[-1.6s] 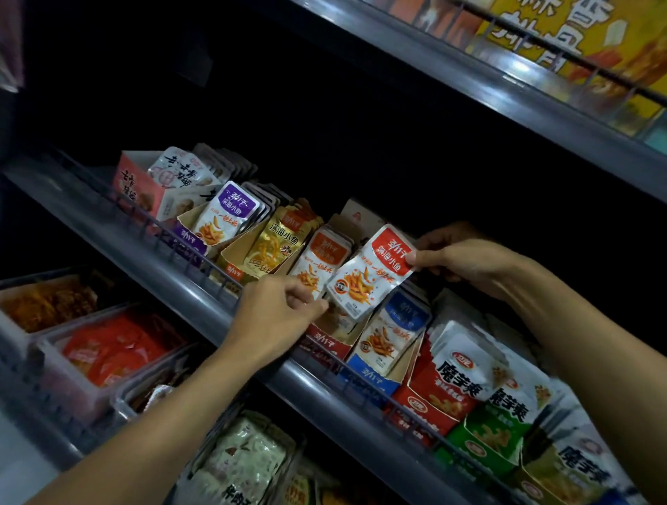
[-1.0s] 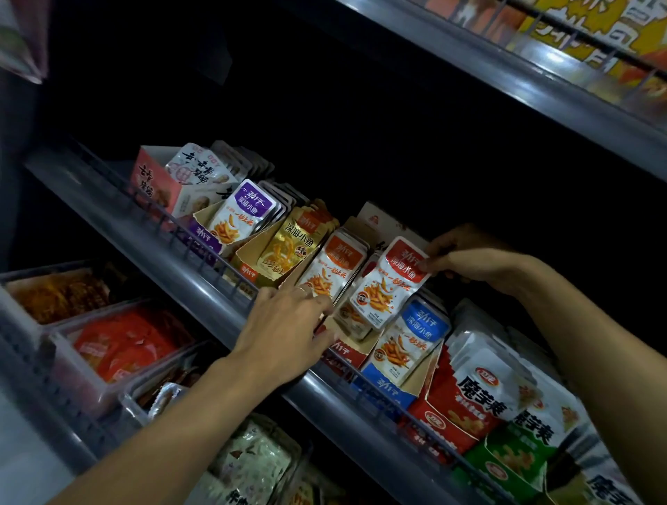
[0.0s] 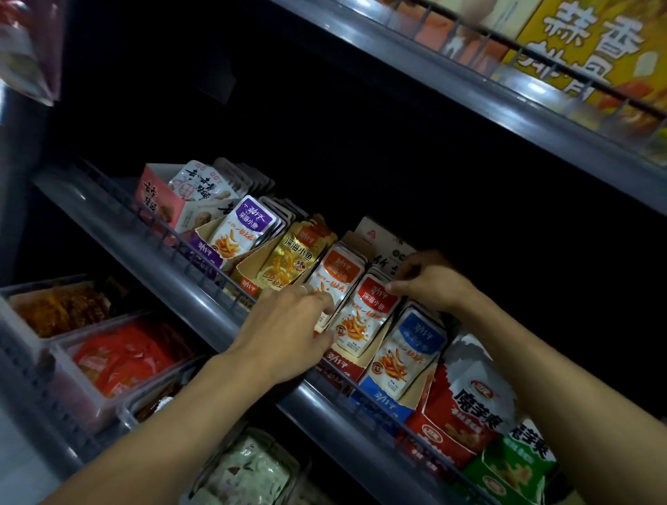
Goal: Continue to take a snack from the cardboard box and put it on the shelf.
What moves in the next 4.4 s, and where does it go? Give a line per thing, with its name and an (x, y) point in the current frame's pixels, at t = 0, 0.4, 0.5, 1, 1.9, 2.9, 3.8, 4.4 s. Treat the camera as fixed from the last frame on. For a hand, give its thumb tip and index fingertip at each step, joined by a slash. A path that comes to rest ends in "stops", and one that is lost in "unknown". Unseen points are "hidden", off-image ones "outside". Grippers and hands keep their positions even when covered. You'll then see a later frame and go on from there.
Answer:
red and white snack packet: (364, 314) (356, 327) stops
left hand: (345, 324)/(339, 297) (234, 397)/(214, 384) (164, 439)/(139, 429) outside unknown
right hand: (383, 285)/(393, 284) (273, 295)/(290, 290) (213, 308)/(232, 301) outside outside outside outside outside

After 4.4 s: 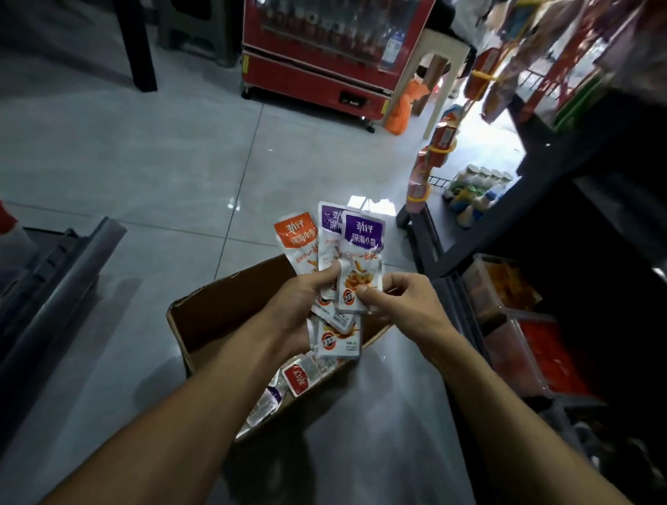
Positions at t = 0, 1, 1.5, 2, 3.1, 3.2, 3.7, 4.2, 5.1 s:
pair of purple and white snack packets: (356, 260) (571, 351) outside outside outside outside stops
pair of orange and white snack packets: (303, 255) (518, 289) outside outside outside outside outside outside outside
blue and white snack packet: hidden (482, 335) outside outside outside outside outside outside outside
orange and white snack packet: hidden (472, 255) outside outside outside outside outside outside hidden
left hand: (346, 268)/(356, 265) (578, 354)/(533, 304) outside outside outside outside outside outside outside
right hand: (358, 291)/(375, 294) (629, 304)/(595, 314) outside outside outside outside outside outside unknown

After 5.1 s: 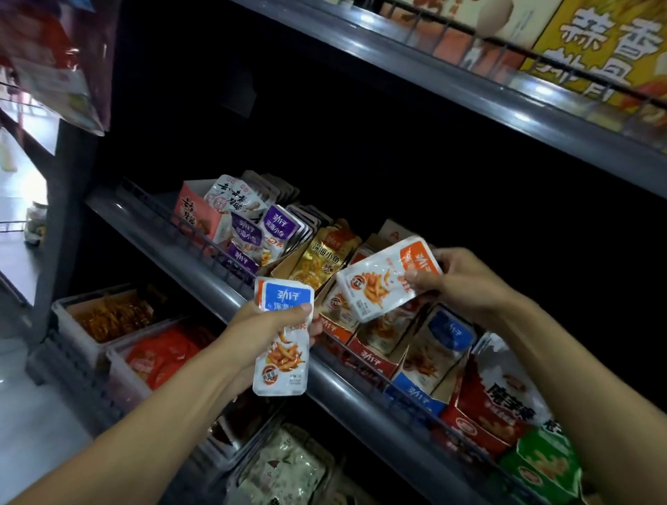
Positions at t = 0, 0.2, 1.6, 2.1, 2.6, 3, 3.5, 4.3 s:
pair of orange and white snack packets: (389, 278) (373, 277) hidden (363, 283) stops
blue and white snack packet: (283, 337) (284, 331) (294, 339) (366, 323) (467, 323) (434, 352) stops
orange and white snack packet: hidden hidden (265, 323) (312, 351) (343, 362) (334, 363) (340, 377) (364, 315)
left hand: (314, 312)/(311, 308) (306, 312)/(307, 303) (320, 322)/(315, 312) (351, 355)/(348, 329) (371, 345)/(368, 341) (363, 341)/(357, 341) (374, 363)/(362, 354) (340, 342)/(342, 328)
right hand: (404, 275)/(406, 271) (381, 269)/(390, 267) (315, 301)/(318, 297) (400, 307)/(401, 310) (488, 305)/(499, 308) (453, 332)/(464, 330) (452, 327)/(463, 322) (393, 299)/(399, 304)

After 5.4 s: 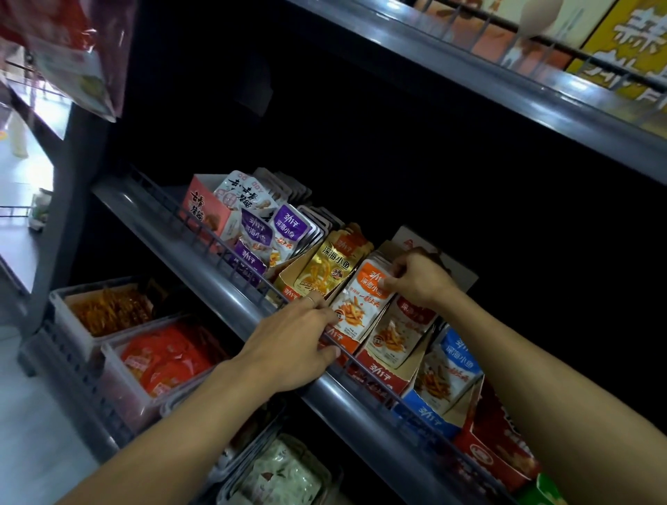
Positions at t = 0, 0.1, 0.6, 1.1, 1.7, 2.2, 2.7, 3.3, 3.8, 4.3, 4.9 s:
left hand: (347, 342)/(345, 303) (348, 340)/(344, 301) (333, 345)/(329, 316) (168, 454)/(157, 439) unknown
right hand: (377, 279)/(388, 277) (376, 282)/(388, 277) (380, 276)/(391, 277) (242, 332)/(259, 325) outside unknown

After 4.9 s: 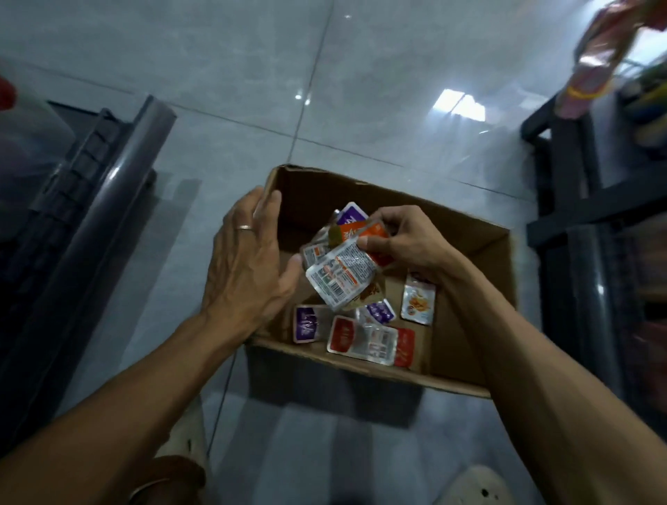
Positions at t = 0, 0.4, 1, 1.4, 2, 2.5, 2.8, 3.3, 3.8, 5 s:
orange and white snack packet: (347, 269) (512, 359) hidden hidden hidden hidden hidden hidden hidden hidden
gold snack packet: (352, 260) (547, 409) hidden hidden hidden hidden hidden hidden hidden hidden
left hand: (307, 251)/(280, 187) (532, 314)/(510, 316) unknown
right hand: (362, 240)/(364, 234) (562, 320)/(560, 315) unknown

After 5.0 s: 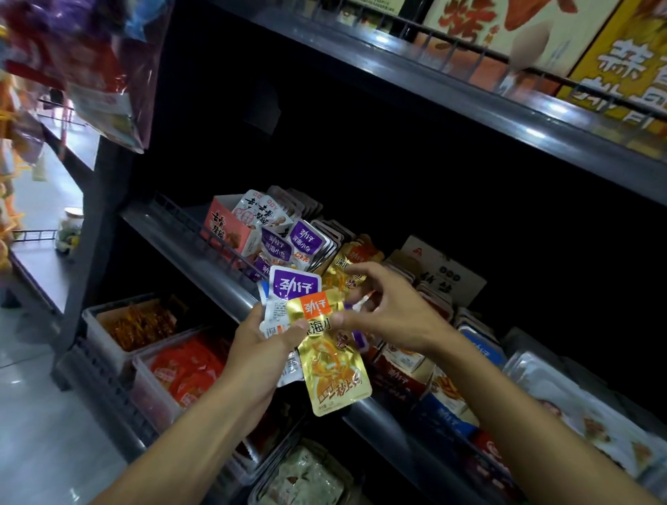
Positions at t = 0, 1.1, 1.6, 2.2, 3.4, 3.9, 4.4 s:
gold snack packet: (328, 352) (327, 282) (350, 260) (333, 275) (338, 262) stops
pair of purple and white snack packets: (291, 310) (287, 307) (267, 312) (268, 310) (294, 353) (279, 325) (291, 330)
blue and white snack packet: (266, 300) hidden hidden (222, 289) (251, 307) (224, 306) (217, 326)
left hand: (307, 320)/(303, 300) (299, 310)/(298, 287) (273, 311)/(261, 289) (272, 311)/(260, 289) (286, 317)/(277, 298) (256, 322)/(242, 287) (239, 309)/(250, 296)
right hand: (331, 315)/(339, 274) (367, 278)/(372, 277) (376, 249)/(384, 248) (353, 259)/(361, 258) (323, 329)/(331, 320) (307, 303)/(321, 261) (323, 309)/(312, 306)

